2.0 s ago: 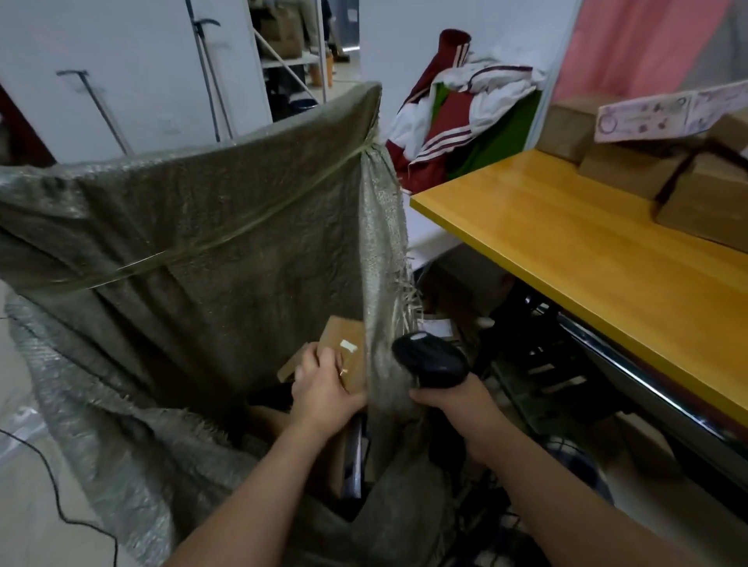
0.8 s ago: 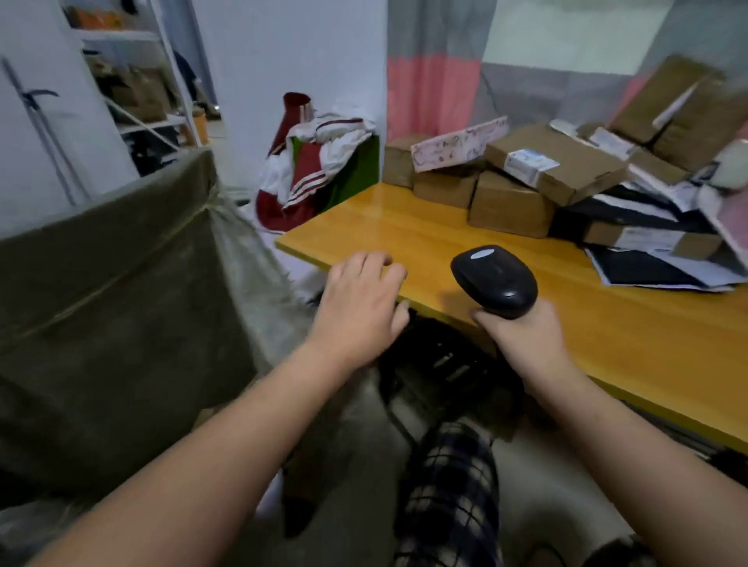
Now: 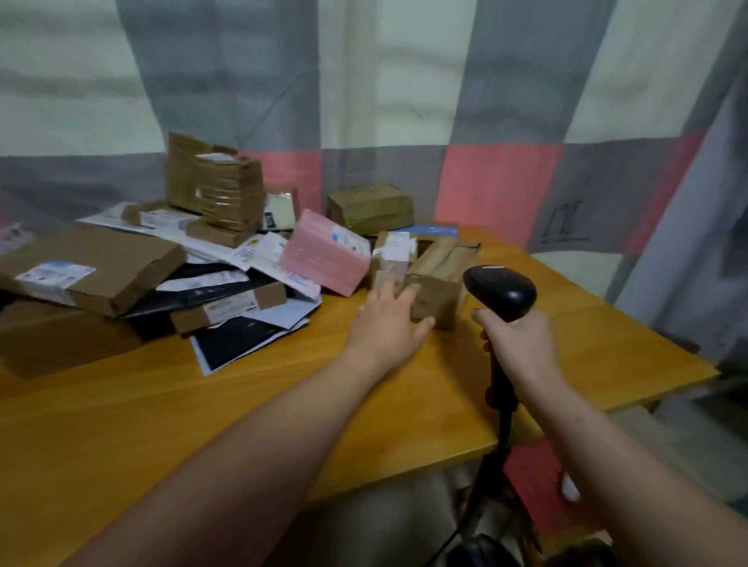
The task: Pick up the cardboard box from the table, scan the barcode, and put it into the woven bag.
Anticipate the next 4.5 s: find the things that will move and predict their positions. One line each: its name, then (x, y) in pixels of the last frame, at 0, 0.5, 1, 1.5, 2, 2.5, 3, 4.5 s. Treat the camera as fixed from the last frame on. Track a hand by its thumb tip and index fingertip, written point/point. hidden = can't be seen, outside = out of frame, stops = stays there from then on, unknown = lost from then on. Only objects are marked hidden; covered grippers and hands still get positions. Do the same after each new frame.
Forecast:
black barcode scanner: (501, 295) (510, 289) (396, 321) (354, 340) (339, 358) (365, 374) (316, 385) (308, 376)
taped oblong cardboard box: (442, 281) (454, 291) (298, 334) (267, 391) (238, 401) (242, 446) (195, 385) (190, 401)
left hand: (432, 315)/(416, 281) (455, 297)/(429, 270) (284, 408)/(262, 334) (269, 435)/(252, 354) (247, 452)/(229, 356) (227, 526)/(223, 409) (192, 424)/(148, 378) (196, 395)/(93, 326)
right hand: (470, 309)/(479, 326) (480, 310)/(497, 293) (365, 323)/(374, 316) (324, 355)/(345, 326) (301, 394)/(324, 360) (318, 404)/(340, 367) (284, 440)/(292, 426) (268, 399)/(280, 384)

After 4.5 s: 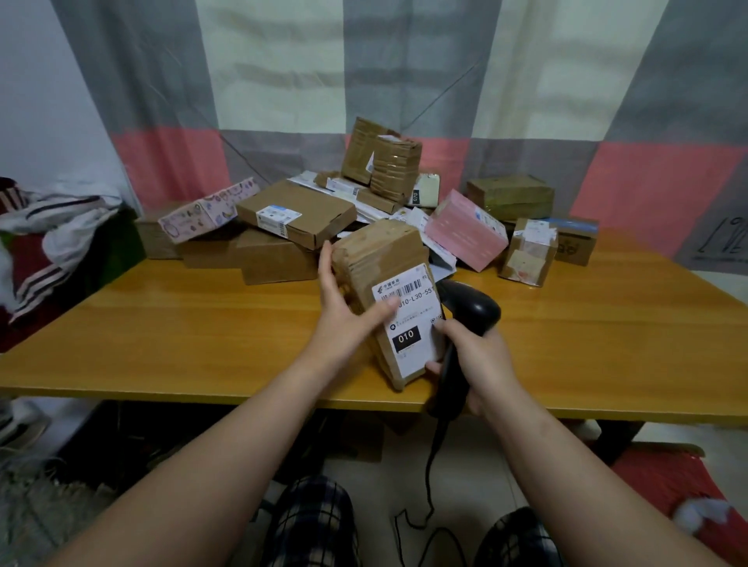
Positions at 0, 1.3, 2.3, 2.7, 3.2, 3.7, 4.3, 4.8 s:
black barcode scanner: (467, 310) (444, 311) outside (20, 560) (268, 321) (381, 246) (394, 248) (433, 288)
taped oblong cardboard box: (388, 304) (367, 275) outside outside stops
wide flat cardboard box with blue-white label: (296, 213) (296, 213) (296, 213) (296, 213) (296, 213) (296, 213) (300, 229) (344, 303)
left hand: (403, 296)/(334, 242) (378, 309)/(330, 260) outside outside (205, 365)/(192, 335) (316, 268)/(309, 222) (317, 261)/(318, 246) (372, 331)/(367, 305)
right hand: (434, 320)/(442, 313) (417, 333)/(427, 340) outside outside (244, 334)/(252, 337) (360, 249)/(360, 265) (369, 254)/(374, 264) (399, 305)/(412, 302)

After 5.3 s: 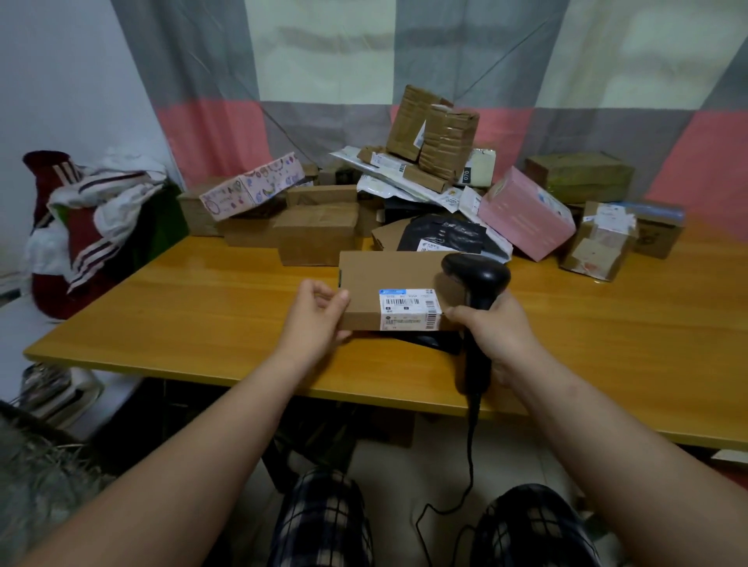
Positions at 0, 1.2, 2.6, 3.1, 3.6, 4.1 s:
black barcode scanner: (476, 278) (457, 352) (3, 520) (72, 504) (109, 510) (109, 432)
wide flat cardboard box with blue-white label: (400, 291) (406, 273) outside outside outside outside
large gray-green woven bag: (41, 491) (41, 491) (41, 491) (41, 491) (41, 491) outside
left hand: (346, 291)/(337, 289) (354, 307)/(333, 289) outside outside outside outside
right hand: (444, 304)/(463, 287) (437, 379)/(455, 392) outside/(9, 506) (80, 550)/(82, 507) outside/(123, 500) (116, 489)/(114, 427)

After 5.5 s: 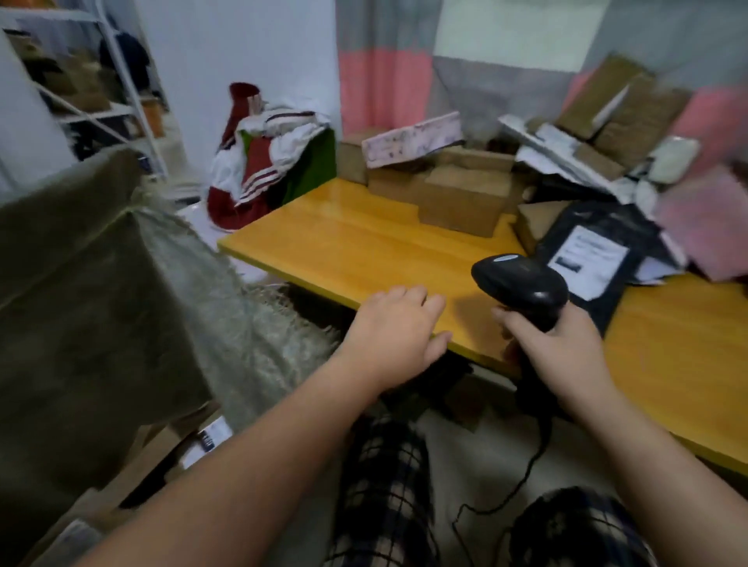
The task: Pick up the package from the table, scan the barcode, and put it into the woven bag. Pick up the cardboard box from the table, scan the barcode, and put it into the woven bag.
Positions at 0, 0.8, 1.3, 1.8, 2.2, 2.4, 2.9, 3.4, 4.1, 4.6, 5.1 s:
black barcode scanner: (521, 289) (693, 272) (725, 271) (720, 283) (547, 273) (392, 287) (249, 343) (290, 326) (614, 259) (690, 263) (712, 216)
black plastic mailer: (590, 262) (594, 280) (627, 231) (621, 227) (449, 208) (243, 268) (104, 347) hidden hidden hidden hidden
flat cardboard box with orange-marked label: (540, 221) (540, 221) (540, 221) (540, 221) (540, 221) (540, 221) (540, 221) (540, 221) (540, 221) (586, 225) (591, 213)
left hand: (454, 326)/(436, 302) (570, 273)/(559, 274) (571, 249)/(576, 245) (569, 247)/(573, 244) (418, 258)/(419, 247) (245, 318)/(242, 313) (97, 395)/(93, 397) (204, 363)/(200, 349) (502, 281)/(498, 262) (550, 257)/(565, 215) (563, 234)/(574, 189)
right hand: (492, 307)/(504, 308) (662, 285)/(673, 286) (675, 289)/(689, 305) (672, 300)/(678, 324) (511, 310)/(527, 292) (371, 328)/(375, 296) (244, 378)/(249, 343) (282, 355)/(291, 334) (584, 279)/(589, 287) (658, 272)/(663, 287) (668, 244)/(701, 233)

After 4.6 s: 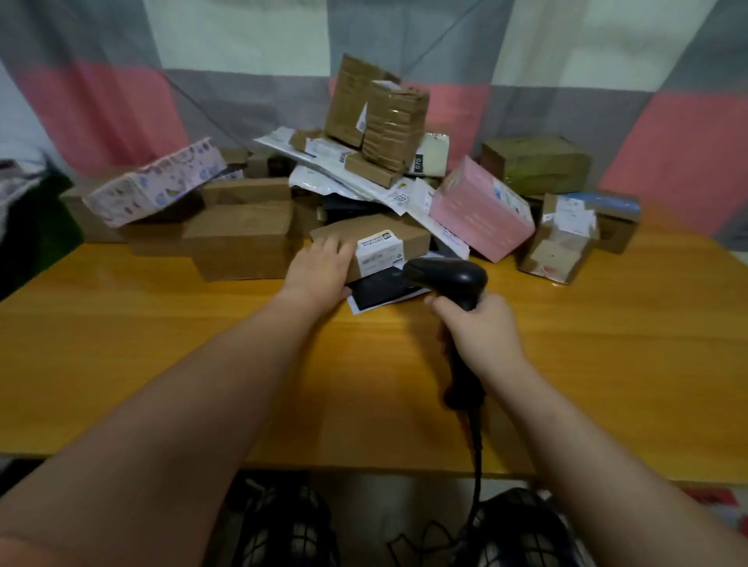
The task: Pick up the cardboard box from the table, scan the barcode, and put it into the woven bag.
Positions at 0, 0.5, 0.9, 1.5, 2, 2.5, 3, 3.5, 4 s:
black barcode scanner: (448, 281) (436, 248) (418, 238) (483, 228) (414, 310) (424, 316) (423, 317) (306, 333) outside
flat cardboard box with orange-marked label: (369, 246) (348, 252) (346, 290) (384, 230) (339, 243) (356, 247) (351, 246) (229, 281) outside
left hand: (349, 285)/(350, 238) (332, 278)/(326, 226) (330, 264)/(334, 198) (355, 275)/(334, 257) (295, 240)/(270, 227) (309, 236)/(292, 219) (305, 233)/(288, 215) (156, 305)/(122, 280) unknown
right hand: (426, 296)/(435, 311) (408, 287)/(433, 266) (387, 308)/(403, 221) (427, 244)/(437, 228) (392, 347)/(416, 343) (400, 345)/(422, 353) (406, 349)/(428, 352) (295, 381)/(316, 362) outside

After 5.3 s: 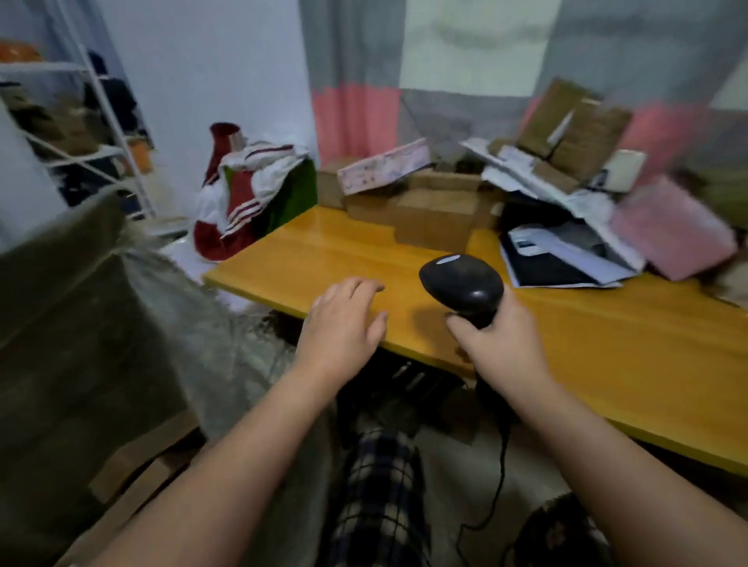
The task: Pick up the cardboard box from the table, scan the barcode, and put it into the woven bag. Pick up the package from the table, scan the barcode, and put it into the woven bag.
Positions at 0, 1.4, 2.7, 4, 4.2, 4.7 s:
black barcode scanner: (463, 286) (747, 239) (681, 382) (644, 333) (637, 340) (620, 339)
white plastic mailer: (608, 228) (613, 256) (571, 357) (547, 301) stops
left hand: (385, 309)/(381, 282) (576, 250)/(583, 248) (537, 364)/(500, 326) (519, 247)/(521, 254) stops
right hand: (443, 316)/(464, 284) (704, 251)/(712, 249) (651, 405)/(681, 373) (608, 350)/(612, 374) (605, 358)/(614, 391) (578, 356)/(599, 373)

